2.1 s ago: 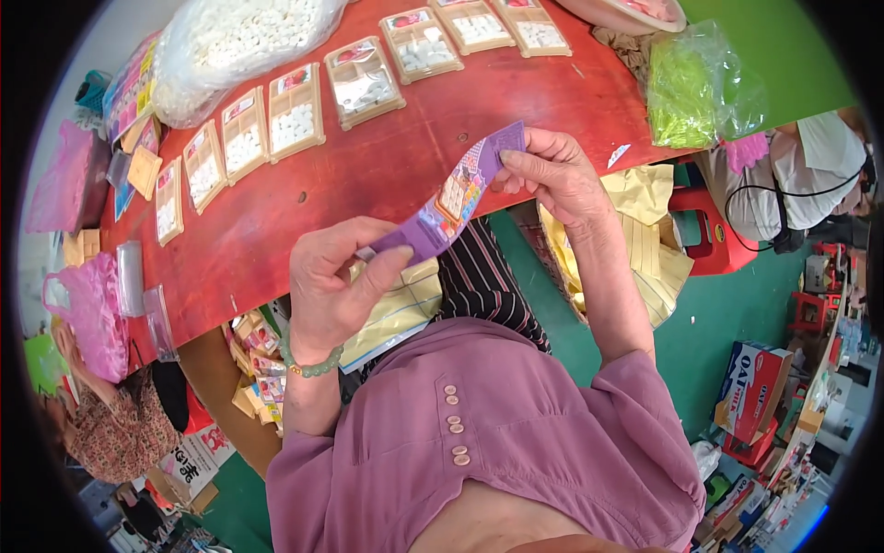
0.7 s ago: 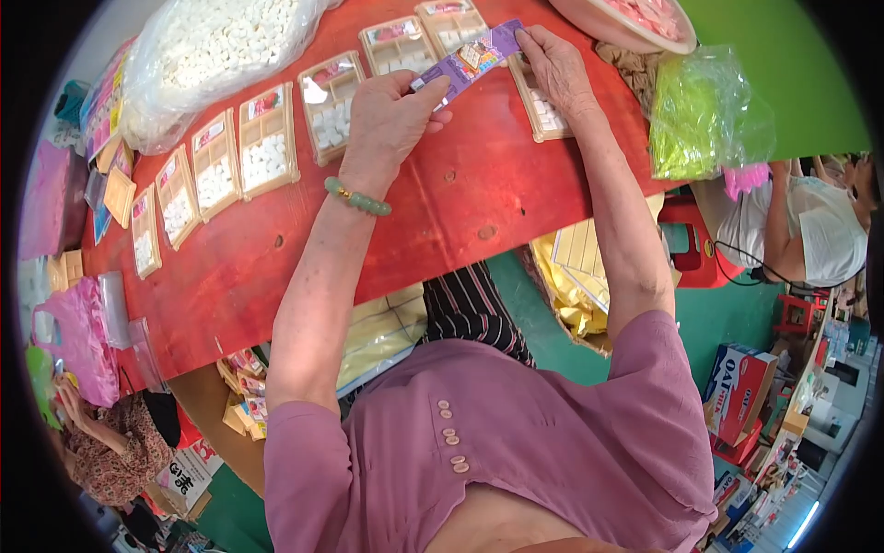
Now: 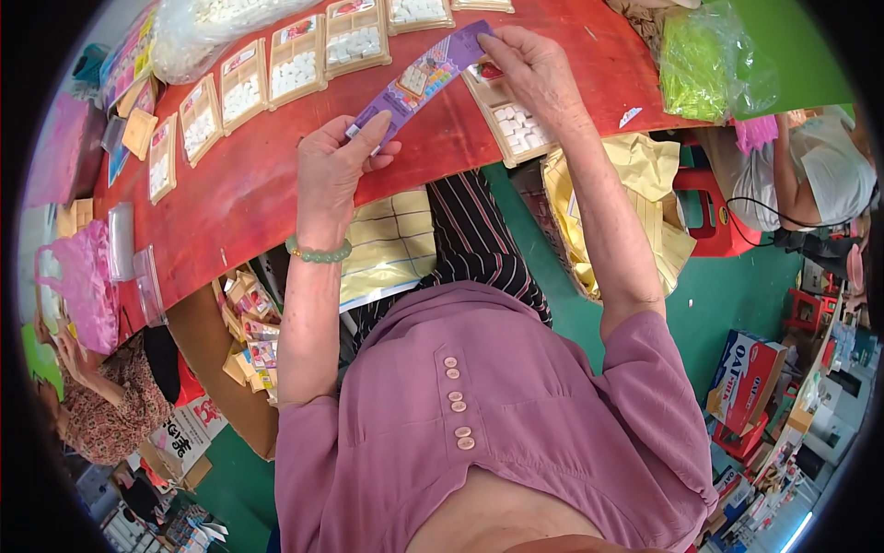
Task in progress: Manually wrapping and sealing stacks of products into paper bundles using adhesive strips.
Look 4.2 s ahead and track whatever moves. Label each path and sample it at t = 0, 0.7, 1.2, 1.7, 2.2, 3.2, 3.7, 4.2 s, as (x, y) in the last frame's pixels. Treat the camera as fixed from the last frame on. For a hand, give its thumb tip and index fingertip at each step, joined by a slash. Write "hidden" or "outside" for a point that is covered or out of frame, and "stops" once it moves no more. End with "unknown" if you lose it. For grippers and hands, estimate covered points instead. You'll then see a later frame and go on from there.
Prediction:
purple label strip: (418, 80) (503, 84) (504, 87) (507, 89) (510, 89) (507, 91) (509, 91) (514, 86)
left hand: (382, 116)/(386, 127) (472, 98)/(456, 111) (476, 97)/(454, 113) (482, 100)/(456, 111) (482, 103)/(447, 112) (488, 102)/(451, 110) (491, 102)/(452, 106) (499, 99)/(471, 106)
right hand: (485, 44)/(482, 45) (548, 76)/(552, 84) (547, 79)/(551, 83) (547, 80)/(553, 85) (545, 81)/(560, 82) (514, 115)/(524, 82) (494, 129)/(525, 86) (519, 117)/(532, 82)

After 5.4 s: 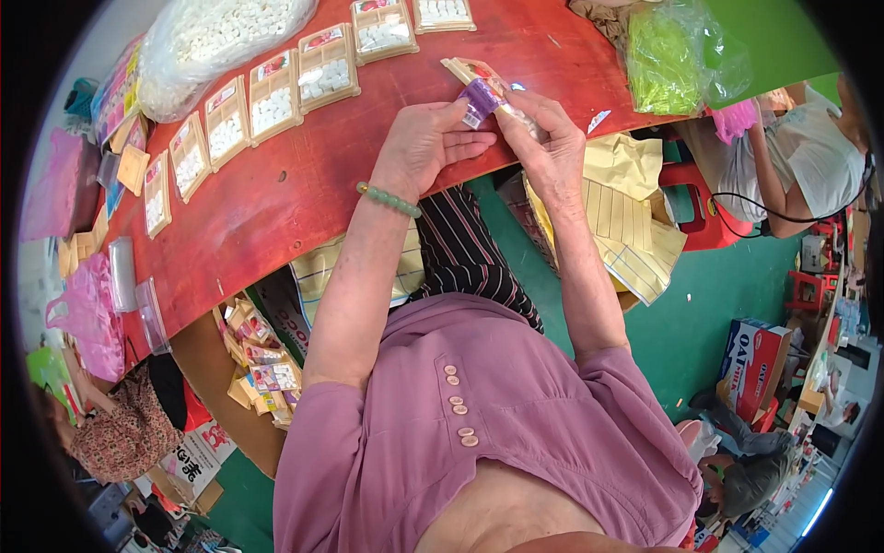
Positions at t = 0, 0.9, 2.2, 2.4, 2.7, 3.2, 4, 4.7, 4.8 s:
purple label strip: (486, 97) (489, 98) (482, 209) (482, 251) (448, 291) (465, 341) (408, 342) (430, 337) (435, 335)
beige candy box with strawberry picture: (495, 98) (497, 110) (477, 206) (471, 237) (478, 310) (447, 350) (435, 357) stops
left hand: (472, 98)/(482, 107) (485, 96)/(478, 90) (468, 229)/(469, 180) (457, 271)/(469, 216) (425, 306)/(455, 286) (417, 331)/(434, 321) (409, 347)/(398, 351) (433, 342)/(415, 343) (432, 340)/(415, 341)
right hand: (505, 118)/(510, 97) (496, 131)/(505, 106) (514, 204)/(503, 175) (517, 237)/(503, 207) (526, 296)/(516, 286) (492, 348)/(483, 340) (476, 357)/(465, 347) (470, 355)/(454, 348) (468, 352)/(449, 343)

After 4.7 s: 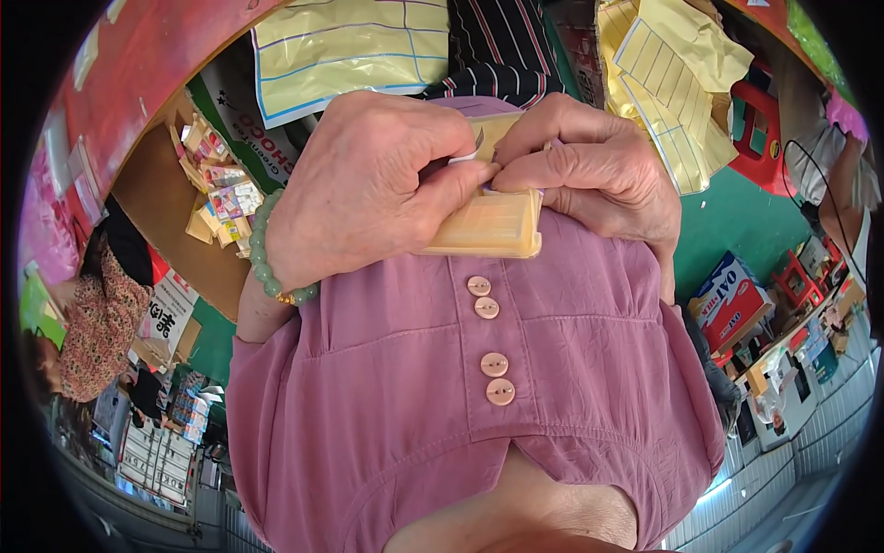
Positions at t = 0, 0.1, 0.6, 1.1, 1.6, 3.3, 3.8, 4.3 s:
purple label strip: (470, 160) (477, 159) (461, 171) (461, 147) (462, 119) hidden hidden hidden
beige candy box with strawberry picture: (490, 200) (486, 193) (461, 196) (452, 196) (454, 87) hidden hidden hidden
left hand: (473, 171)/(441, 166) (471, 166)/(441, 163) (464, 157)/(462, 146) (435, 168)/(433, 131) (370, 89)/(429, 44) (169, 158)/(159, 153) unknown
right hand: (526, 204)/(507, 188) (523, 197)/(502, 179) (505, 187)/(478, 172) (498, 189)/(474, 166) (495, 114)/(485, 72) unknown

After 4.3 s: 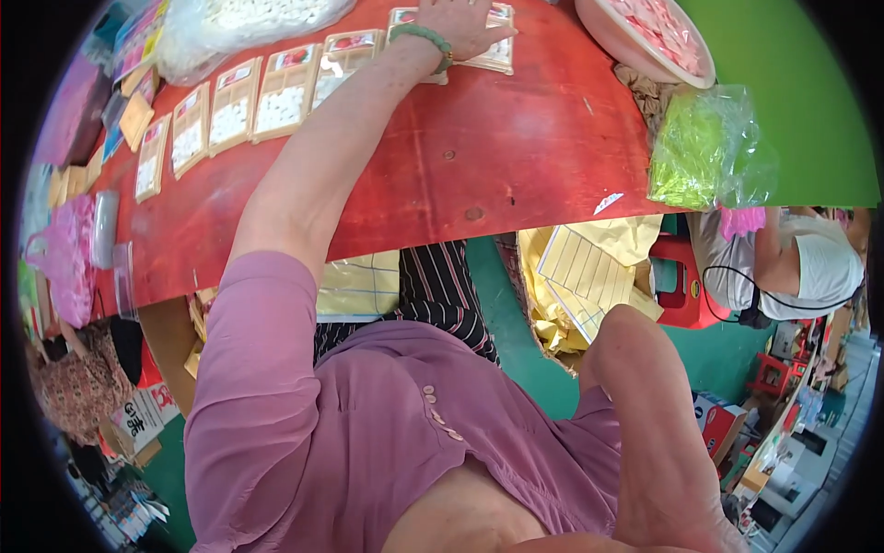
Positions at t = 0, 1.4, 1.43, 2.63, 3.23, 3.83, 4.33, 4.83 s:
beige candy box with strawberry picture: (490, 39) (475, 176) (475, 176) (475, 176) (475, 176) hidden hidden hidden
yellow label backing sheet: (359, 285) (359, 285) (359, 285) (351, 294) (339, 296) (325, 294) (333, 302) (338, 310)
pink label strip: hidden hidden hidden (385, 232) (373, 235) (369, 240) (363, 237) (354, 245)
left hand: (512, 37)/outside (330, 254)/(314, 202) (307, 273)/(291, 228) (305, 258)/(303, 256) (289, 285)/(295, 276) (286, 278)/(289, 257) (301, 286)/(306, 265) (313, 268)/(323, 261)

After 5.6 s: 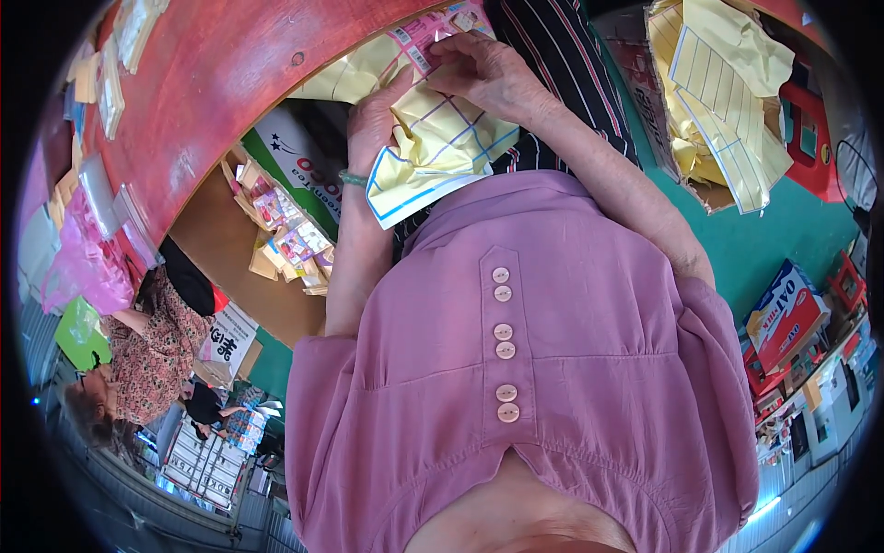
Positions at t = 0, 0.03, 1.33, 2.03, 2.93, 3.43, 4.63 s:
yellow label backing sheet: (428, 122) (436, 104) (439, 124) (438, 126) (440, 125) (437, 115) (447, 86)
pink label strip: (439, 33) (440, 33) (435, 38) (434, 39) (432, 39) (427, 35) (762, 76)
left hand: (404, 73)/(409, 67) (404, 73)/(409, 68) (421, 84)/(395, 66) (427, 80)/(400, 62) (429, 79)/(408, 63) (419, 82)/(399, 68) (422, 64)/(408, 56)
right hand: (435, 87)/(434, 53) (436, 86)/(433, 53) (453, 84)/(446, 69) (460, 76)/(457, 66) (452, 83)/(455, 66) (455, 66)/(452, 62) (805, 132)/(801, 121)

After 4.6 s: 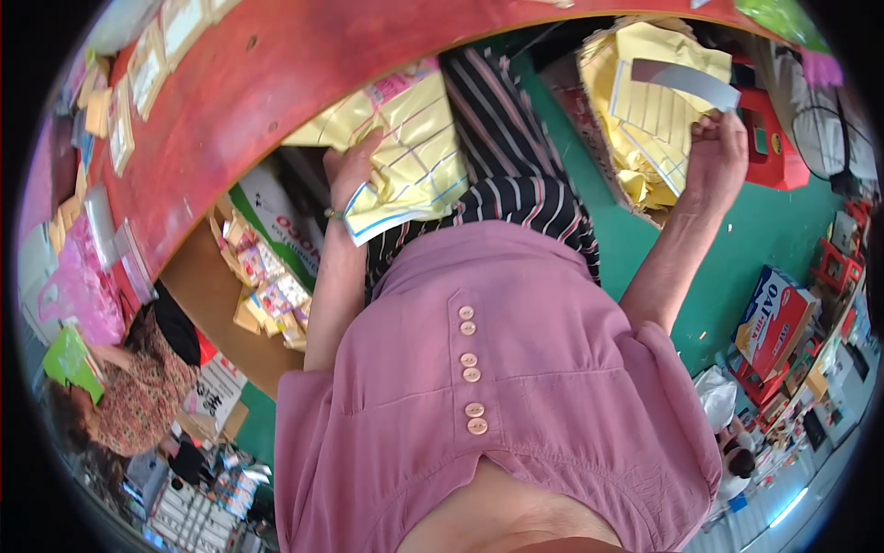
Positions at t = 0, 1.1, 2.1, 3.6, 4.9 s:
pink label strip: (685, 82) (673, 94) (429, 224) outside outside
left hand: (377, 131)/(367, 125) (362, 153)/(351, 135) (419, 240)/(434, 232) outside/(410, 7) outside
right hand: (728, 116)/(722, 107) (759, 152)/(755, 144) (462, 273)/(452, 274) (641, 16)/(635, 20) outside

